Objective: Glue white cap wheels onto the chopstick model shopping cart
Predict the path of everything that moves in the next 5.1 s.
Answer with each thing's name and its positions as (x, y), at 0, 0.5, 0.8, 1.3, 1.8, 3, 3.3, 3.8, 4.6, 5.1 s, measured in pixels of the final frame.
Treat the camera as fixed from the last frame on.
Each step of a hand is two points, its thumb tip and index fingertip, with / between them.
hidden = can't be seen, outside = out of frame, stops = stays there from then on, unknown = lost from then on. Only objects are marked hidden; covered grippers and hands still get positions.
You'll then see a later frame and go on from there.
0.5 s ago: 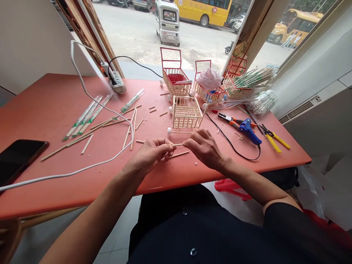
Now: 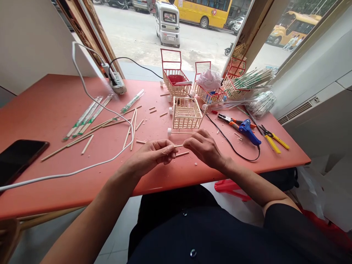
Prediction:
short wooden chopstick piece: (178, 146) (178, 145) (178, 144) (178, 146) (178, 145) (180, 151) (181, 151) (185, 146) (187, 149) (186, 150)
left hand: (179, 146)/(173, 155) (176, 144)/(171, 154) (174, 144)/(174, 148) (173, 145)/(172, 153) (173, 143)/(172, 150) (176, 150)/(172, 160) (177, 150)/(175, 159) (185, 144)/(182, 149) (186, 148)/(181, 160) (192, 148)/(183, 159)
right hand: (185, 144)/(185, 149) (185, 143)/(185, 149) (183, 143)/(185, 149) (183, 145)/(184, 150) (184, 145)/(183, 151) (183, 149)/(186, 156) (184, 148)/(186, 156) (186, 144)/(196, 151) (185, 148)/(195, 154) (186, 150)/(192, 158)

